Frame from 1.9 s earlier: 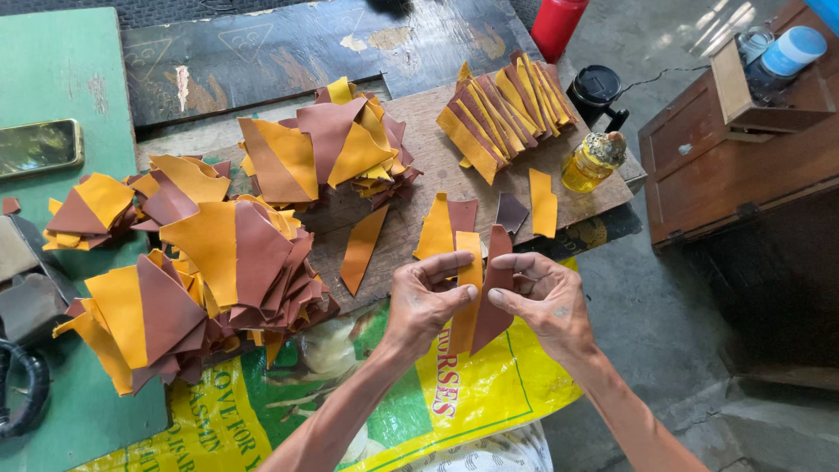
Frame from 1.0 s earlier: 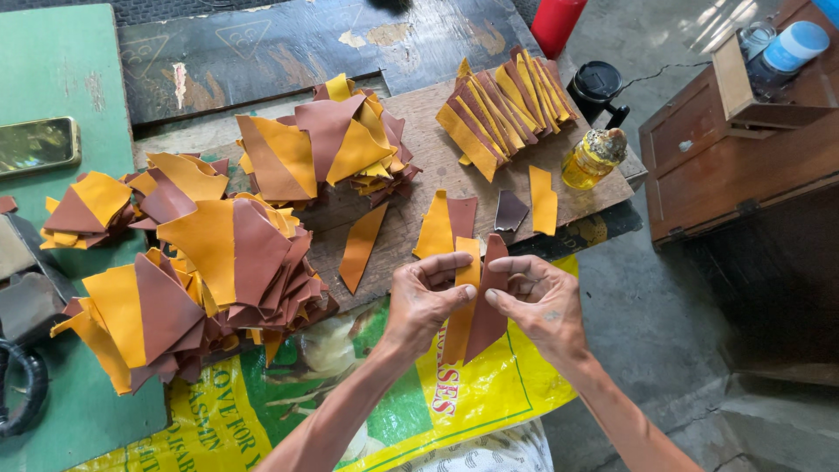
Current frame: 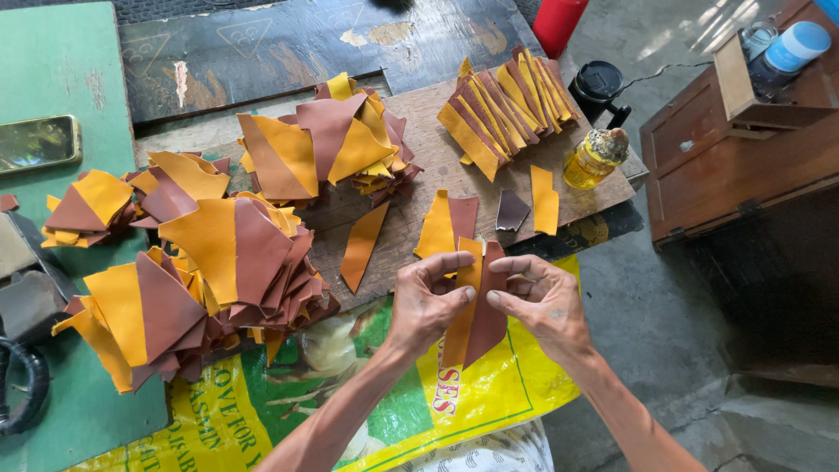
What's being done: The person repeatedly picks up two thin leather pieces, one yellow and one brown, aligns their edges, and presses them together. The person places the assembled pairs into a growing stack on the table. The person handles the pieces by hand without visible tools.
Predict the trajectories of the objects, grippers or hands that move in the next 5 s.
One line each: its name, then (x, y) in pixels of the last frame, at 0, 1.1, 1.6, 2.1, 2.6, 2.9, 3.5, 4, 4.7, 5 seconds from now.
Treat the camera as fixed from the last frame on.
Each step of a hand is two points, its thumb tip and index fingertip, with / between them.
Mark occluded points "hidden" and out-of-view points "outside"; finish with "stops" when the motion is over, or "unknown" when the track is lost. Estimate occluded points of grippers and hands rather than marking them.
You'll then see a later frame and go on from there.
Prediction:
long yellow leather strip: (463, 302) (462, 304) (459, 306) (457, 309) (458, 316) (458, 317) (459, 325) (458, 324) stops
long brown leather strip: (489, 304) (486, 308) (483, 313) (480, 316) (483, 321) (481, 322) (483, 329) (483, 328) stops

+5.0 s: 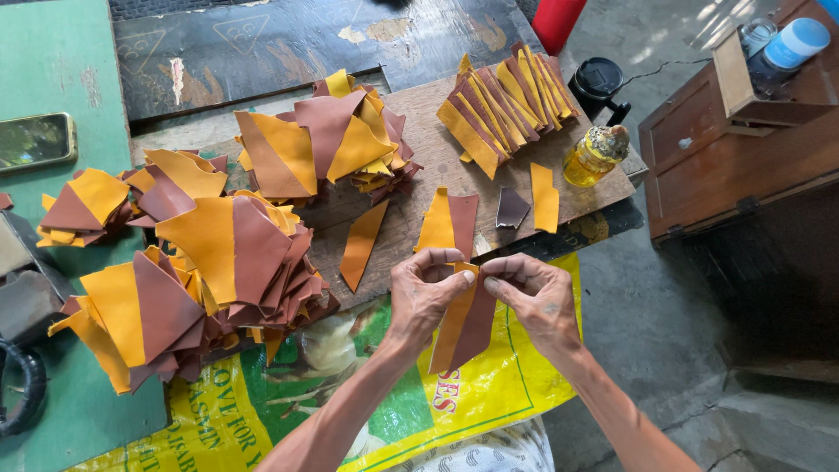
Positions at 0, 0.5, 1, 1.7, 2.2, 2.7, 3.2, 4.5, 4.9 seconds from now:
long yellow leather strip: (454, 319) (453, 316) (454, 317) (454, 321) (458, 324) (465, 323) (464, 322) (468, 301) (460, 298)
long brown leather strip: (477, 323) (477, 320) (477, 321) (476, 321) (482, 323) (491, 326) (488, 323) (494, 306) (487, 300)
right hand: (490, 283)/(487, 271) (488, 286)/(486, 269) (490, 286)/(487, 268) (487, 290)/(481, 273) (488, 280)/(495, 271) (491, 284)/(496, 255) (491, 284)/(501, 251) (505, 254)/(494, 257) (490, 275)/(475, 267)

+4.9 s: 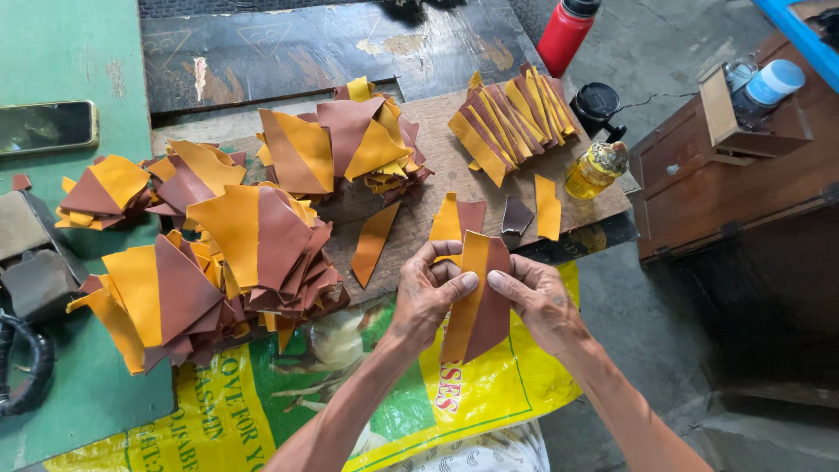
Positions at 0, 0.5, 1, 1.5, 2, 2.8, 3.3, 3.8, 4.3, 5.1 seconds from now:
long yellow leather strip: (465, 298) (462, 282) (458, 272) (452, 269) (473, 307) (520, 225) (517, 220) (517, 225) (517, 226) (506, 223)
long brown leather strip: (492, 300) (489, 281) (486, 269) (482, 263) (469, 277) (492, 220) (491, 217) (490, 222) (490, 224) (479, 222)
wide brown and yellow triangular leather pair: (359, 136) (359, 136) (359, 136) (359, 136) (364, 137) (370, 138) (355, 24) (309, 145) (304, 155) hidden
brown leather pair with pale yellow stripe: hidden hidden hidden hidden hidden hidden (372, 135) (372, 135) (372, 135) (329, 148)
left hand: (476, 278)/(464, 247) (465, 261)/(448, 237) (470, 274)/(450, 240) (469, 272)/(447, 236) (430, 298)/(442, 254) (374, 157)/(358, 142) (340, 61)/(333, 22) (287, 142)/(287, 129) (277, 154)/(269, 148) (309, 141)/(305, 133)
right hand: (495, 276)/(481, 269) (491, 288)/(476, 285) (481, 300)/(472, 295) (475, 324)/(469, 327) (508, 304)/(508, 304) (511, 232)/(506, 210) (509, 231)/(505, 207) (508, 240)/(508, 210) (508, 241)/(511, 208) (501, 239)/(502, 200)

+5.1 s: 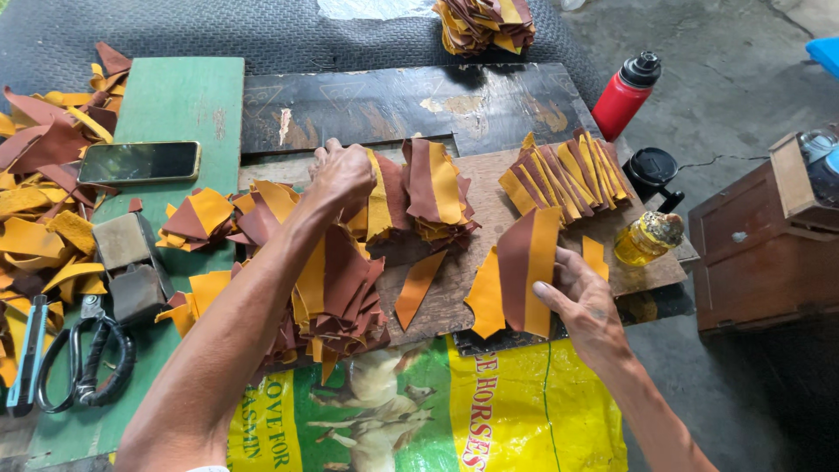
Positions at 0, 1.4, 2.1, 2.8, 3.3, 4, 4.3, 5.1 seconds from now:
brown leather pair with pale yellow stripe: (381, 194) (426, 172) stops
slanted yellow leather strip: hidden hidden hidden hidden hidden (521, 273) (517, 295) (491, 272)
short reddish-brown leather strip: hidden hidden hidden hidden hidden (538, 282) (530, 310) (593, 264)
left hand: (364, 186)/(361, 179) (454, 203)/(452, 202) (538, 247)/(547, 204) (537, 191)/(539, 192) (489, 90)/(495, 72) (518, 248)/(530, 258) (510, 268)/(524, 285) (500, 269)/(477, 231)
right hand: (536, 285)/(538, 248) (515, 205)/(515, 187) (583, 228)/(574, 200) (567, 235)/(546, 209) (552, 237)/(541, 217) (541, 275)/(549, 251) (540, 298)/(549, 280) (590, 288)/(605, 271)

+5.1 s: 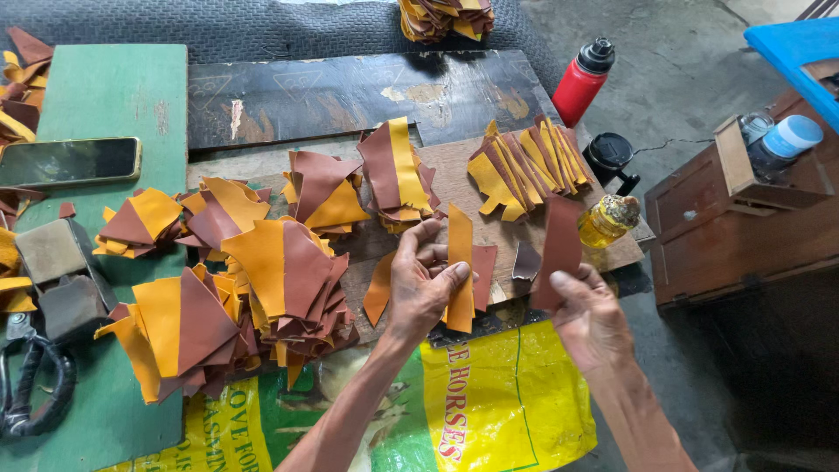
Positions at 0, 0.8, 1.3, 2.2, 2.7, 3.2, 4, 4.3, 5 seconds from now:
slanted yellow leather strip: (460, 266) (473, 271) (473, 270) (469, 272) (467, 271) (465, 272) (459, 276) (460, 277) (466, 285)
short reddish-brown leather strip: (560, 253) (503, 281) (501, 280) (497, 280) (497, 281) (496, 281) (497, 282) (496, 288) (502, 293)
left hand: (469, 263)/(445, 224) (480, 318)/(480, 257) (480, 319)/(478, 254) (479, 320)/(477, 255) (473, 317)/(472, 252) (474, 315)/(469, 251) (467, 321)/(465, 263) (466, 321)/(462, 264) (470, 324)/(469, 273)
right hand: (558, 277)/(571, 259) (504, 305)/(507, 265) (500, 307)/(504, 263) (491, 309)/(513, 253) (493, 314)/(501, 273) (491, 315)/(501, 275) (489, 330)/(496, 281) (484, 329)/(493, 284) (495, 332)/(500, 291)

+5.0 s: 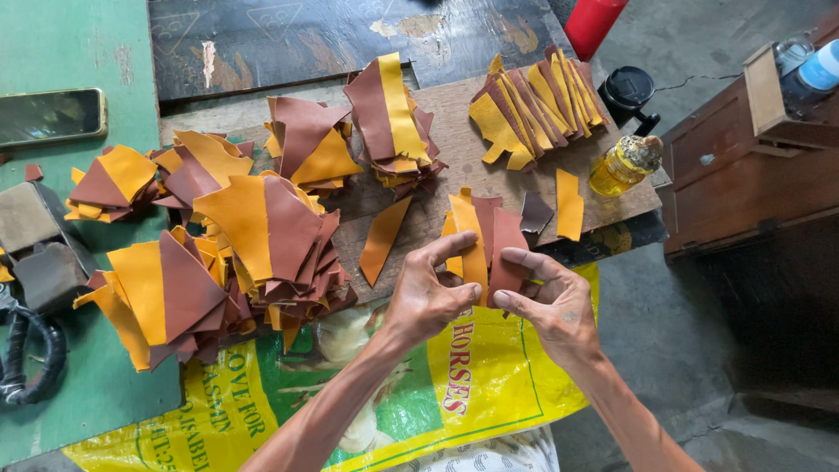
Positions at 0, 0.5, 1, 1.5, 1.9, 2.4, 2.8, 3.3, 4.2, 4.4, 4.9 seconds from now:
slanted yellow leather strip: (471, 249) (474, 250) (474, 255) (473, 250) (468, 260) (469, 269) (471, 271) (469, 272) stops
short reddish-brown leather strip: (509, 257) (508, 260) (511, 258) (511, 257) (508, 260) (505, 270) (504, 270) (504, 272) stops
left hand: (474, 290)/(474, 236) (478, 291)/(473, 233) (482, 299)/(475, 233) (475, 296)/(471, 233) (474, 300)/(467, 243) (477, 302)/(481, 259) (481, 299)/(480, 256) (479, 301)/(478, 259) (483, 295)/(485, 261) (481, 296)/(478, 262) (480, 297)/(475, 260)
right hand: (501, 298)/(507, 254) (509, 299)/(511, 253) (505, 303)/(512, 252) (501, 302)/(510, 252) (494, 305)/(504, 257) (498, 310)/(504, 267) (501, 309)/(505, 265) (494, 310)/(502, 270) stops

